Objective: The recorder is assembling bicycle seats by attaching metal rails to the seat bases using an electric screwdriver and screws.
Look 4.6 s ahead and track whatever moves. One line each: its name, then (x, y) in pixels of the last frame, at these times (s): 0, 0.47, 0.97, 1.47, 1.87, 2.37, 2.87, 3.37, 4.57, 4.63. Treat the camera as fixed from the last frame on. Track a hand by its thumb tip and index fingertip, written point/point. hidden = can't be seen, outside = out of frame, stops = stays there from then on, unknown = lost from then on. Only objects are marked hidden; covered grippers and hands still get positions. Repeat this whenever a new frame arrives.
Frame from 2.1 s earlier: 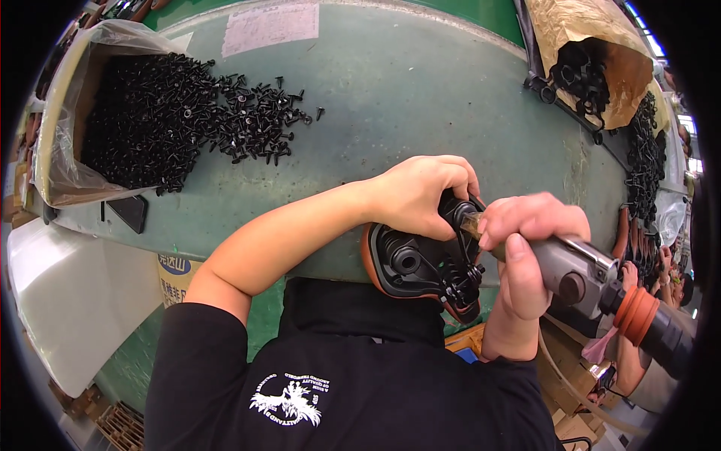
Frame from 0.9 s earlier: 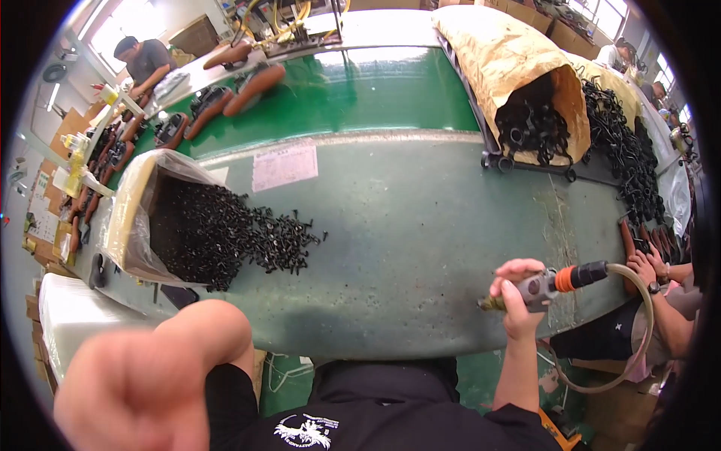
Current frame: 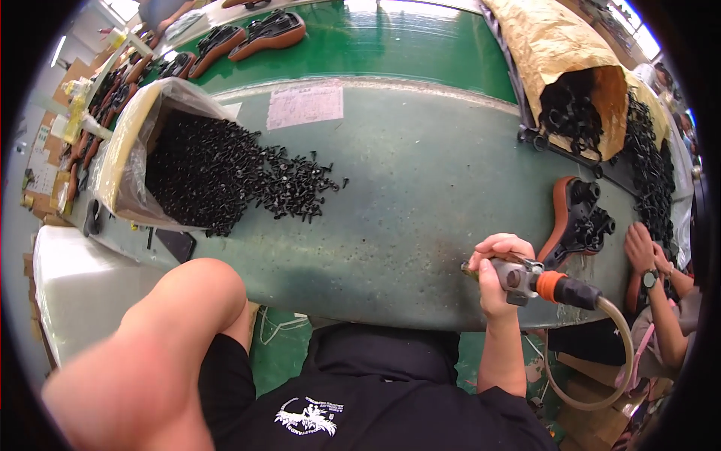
gray and orange power screwdriver: (518, 277) (523, 276) (517, 280) (515, 279) (511, 277) (581, 271) (547, 258) (528, 335) (540, 394) (546, 391)
brown and black bicycle seat: (576, 219) (576, 219) (576, 219) (576, 219) (576, 219) (576, 219) (536, 218) (415, 267) stops
small black screw: hidden hidden hidden hidden hidden hidden hidden (335, 226) (408, 321) (426, 309)
right hand: (481, 260)/(499, 245) (487, 262)/(504, 245) (480, 261)/(498, 244) (479, 261)/(499, 243) (470, 257)/(492, 242) (554, 258)/(566, 254) (515, 272)/(524, 260) (489, 356)/(498, 331) (508, 425)/(545, 396) (517, 418)/(554, 391)

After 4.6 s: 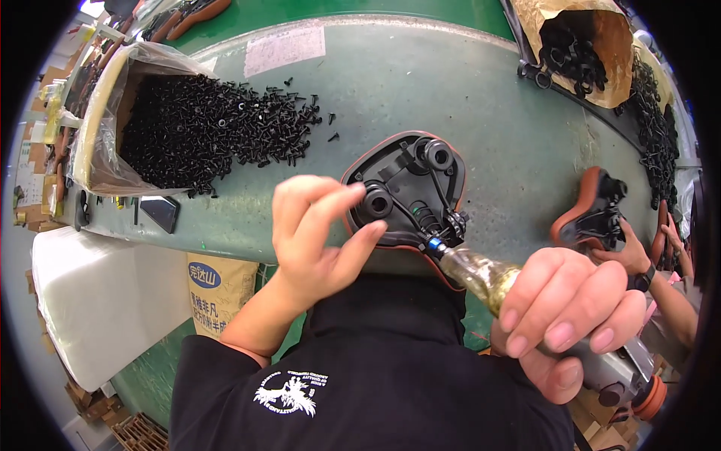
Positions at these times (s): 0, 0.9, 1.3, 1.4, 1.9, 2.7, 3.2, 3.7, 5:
gray and orange power screwdriver: (580, 344) (577, 294) (487, 248) (461, 234) (371, 206) (469, 271) (601, 298) (612, 318) (530, 202)
brown and black bicycle seat: (408, 197) (411, 196) (404, 195) (403, 193) (409, 195) (415, 208) (415, 208) (415, 208) (412, 228)
small black screw: (422, 237) (411, 203) (335, 198) (331, 195) hidden hidden hidden hidden hidden
left hand: (384, 231)/(361, 191) (382, 201)/(357, 164) (376, 205)/(358, 177) (377, 204)/(356, 174) (378, 208)/(360, 181) (361, 189)/(345, 172) (344, 127)/(332, 124) (426, 263)/(444, 245) (434, 206)/(433, 178)
right hand: (546, 381)/(590, 345) (563, 317)/(607, 263) (497, 269)/(507, 174) (470, 253)/(479, 159) (380, 217)/(355, 157) (451, 292)/(479, 237) (568, 305)/(610, 275) (577, 374)/(626, 332) (462, 194)/(491, 165)

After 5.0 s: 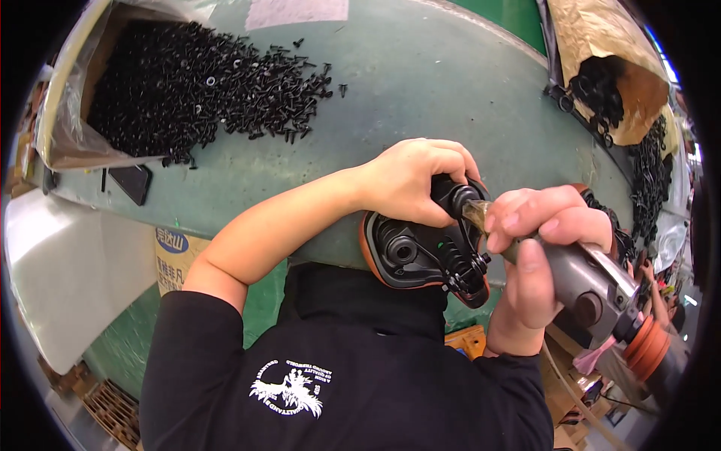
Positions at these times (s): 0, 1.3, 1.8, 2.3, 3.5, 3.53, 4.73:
gray and orange power screwdriver: (575, 280) (562, 255) (491, 289) (592, 384) (596, 370) (596, 369) (519, 288)
brown and black bicycle seat: (426, 242) outside stops
brown and black bicycle seat: (603, 216) (561, 221) (466, 186) (482, 190) (475, 227) (474, 225) (457, 235)
small black screw: hidden hidden (346, 129) (441, 272) (533, 266) (529, 263) hidden
left hand: (446, 218)/(452, 190) (337, 97)/(336, 86) (335, 130)/(345, 118) (437, 277)/(457, 267) (447, 226)/(456, 178) (446, 226)/(454, 173) (443, 223)/(441, 192)
right hand: (511, 246)/(553, 233) (528, 260)/(537, 249) (461, 313)/(468, 287) (563, 399)/(600, 371) (572, 384)/(608, 363) (573, 382)/(609, 360) (486, 259)/(508, 243)

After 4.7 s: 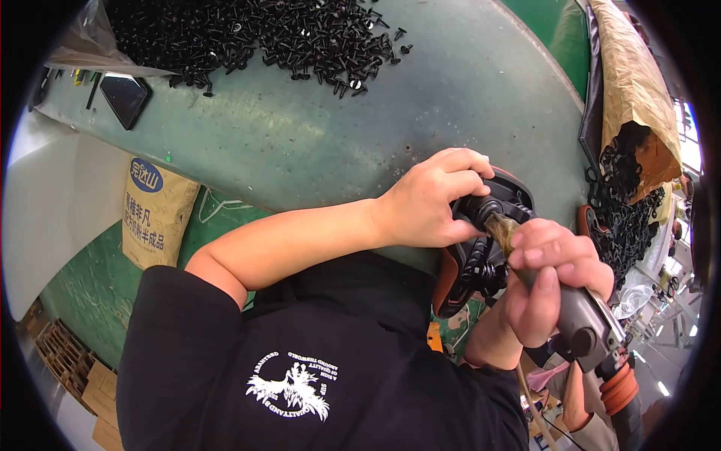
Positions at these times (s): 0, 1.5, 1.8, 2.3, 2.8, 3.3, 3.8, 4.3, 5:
gray and orange power screwdriver: (569, 307) (583, 395) (585, 391) (594, 358) (595, 313) (590, 364) (539, 326) (495, 296) (584, 393)
brown and black bicycle seat: (481, 239) (537, 255) (496, 250) (505, 262) (493, 253) (557, 252) hidden hidden hidden
brown and black bicycle seat: hidden (569, 279) (569, 279) (569, 279) (569, 279) (569, 279) (553, 287) (511, 222) (509, 226)
small black screw: hidden (512, 298) (600, 317) (593, 280) hidden hidden hidden hidden hidden
left hand: (471, 225)/(482, 196) (506, 306)/(517, 299) (489, 215)/(529, 204) (491, 230)/(516, 221) (495, 232)/(509, 216) (497, 184)/(525, 172) (380, 52)/(378, 40) (369, 63)/(368, 58) (484, 278)/(504, 275)
right hand: (546, 277)/(569, 267) (564, 402)/(590, 395) (573, 379)/(596, 376) (582, 333)/(604, 327) (575, 272)/(594, 278) (585, 345)/(605, 335) (523, 312)/(528, 312) (464, 306)/(474, 288) (565, 407)/(590, 387)

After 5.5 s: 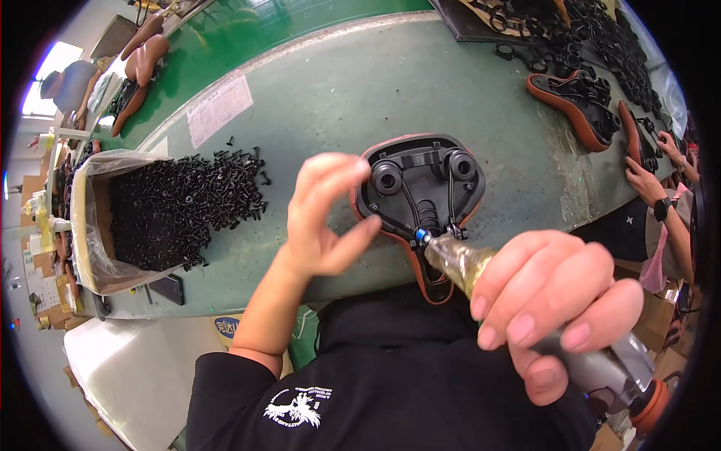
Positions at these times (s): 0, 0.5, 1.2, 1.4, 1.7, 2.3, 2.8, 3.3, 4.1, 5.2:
gray and orange power screwdriver: (569, 344) (493, 289) (399, 248) (380, 244) (489, 321) (570, 337) (600, 353) (625, 331) (539, 257) (568, 85)
brown and black bicycle seat: (419, 201) (425, 209) (426, 226) (421, 225) (417, 221) (417, 221) (417, 221) (436, 232) (418, 245) (186, 19)
brown and black bicycle seat: (576, 106) (576, 106) (576, 106) (576, 106) (576, 106) (576, 106) (576, 106) (576, 106) (576, 106) (566, 87)
small black screw: (411, 229) (344, 217) hidden hidden hidden hidden hidden hidden hidden hidden
small black screw: hidden hidden hidden hidden hidden hidden (431, 282) (551, 234) hidden hidden
left hand: (376, 217)/(370, 167) (391, 212)/(384, 177) (405, 213)/(388, 186) (400, 216)/(382, 188) (352, 219)/(336, 199) (299, 166)/(302, 162) (431, 292)/(444, 278) (416, 207)/(436, 152) (434, 214)/(440, 185) (257, 182)/(247, 177)
right hand: (514, 379)/(567, 343) (467, 300)/(493, 249) (383, 235)/(390, 216) (363, 235)/(352, 195) (470, 351)/(518, 307) (506, 431)/(531, 334) (568, 414)/(605, 364) (589, 353)/(628, 307) (475, 237)/(506, 213) (550, 69)/(556, 71)

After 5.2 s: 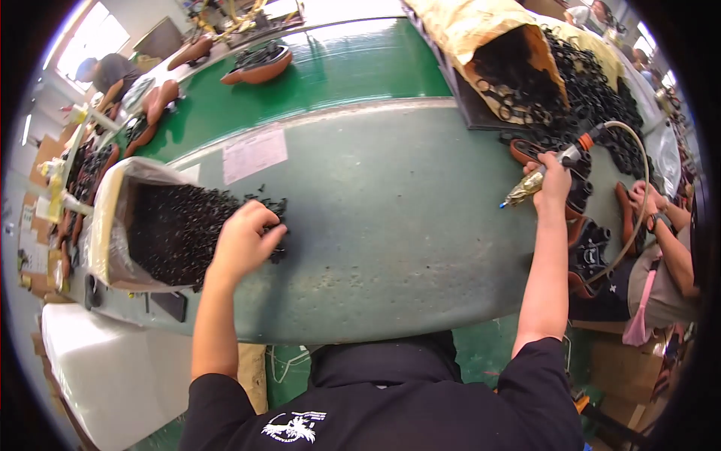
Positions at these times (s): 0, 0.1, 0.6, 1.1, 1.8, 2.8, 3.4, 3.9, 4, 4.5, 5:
gray and orange power screwdriver: (554, 167) (547, 171) (473, 305) (499, 360) (494, 362) (381, 304) (357, 279) (464, 329) (476, 330) (541, 357) (554, 336)
brown and black bicycle seat: (552, 169) (549, 174) (408, 275) (401, 270) (401, 270) (404, 279) (403, 286) (401, 281) (401, 281) (401, 281) (403, 287)
small black screw: hidden hidden hidden (366, 303) (380, 320) hidden hidden hidden hidden hidden hidden
small black screw: hidden hidden hidden hidden hidden hidden hidden hidden hidden (415, 319) (456, 273)
left hand: (279, 231)/(270, 225) (277, 250)/(269, 241) (275, 243)/(273, 240) (356, 310)/(370, 291) (379, 327)/(396, 316) (380, 272)/(374, 247) (384, 272)/(370, 248) (285, 252)/(280, 244) (287, 247)/(283, 246) (407, 326)/(425, 313) (397, 270)/(413, 224)
right hand: (540, 154)/(545, 155) (534, 157)/(537, 156) (454, 335)/(456, 312) (476, 374)/(517, 337) (452, 384)/(491, 355) (383, 306)/(377, 274) (341, 272)/(344, 240) (451, 330)/(476, 309) (461, 330)/(486, 310) (519, 394)/(556, 364) (523, 344)/(559, 318)

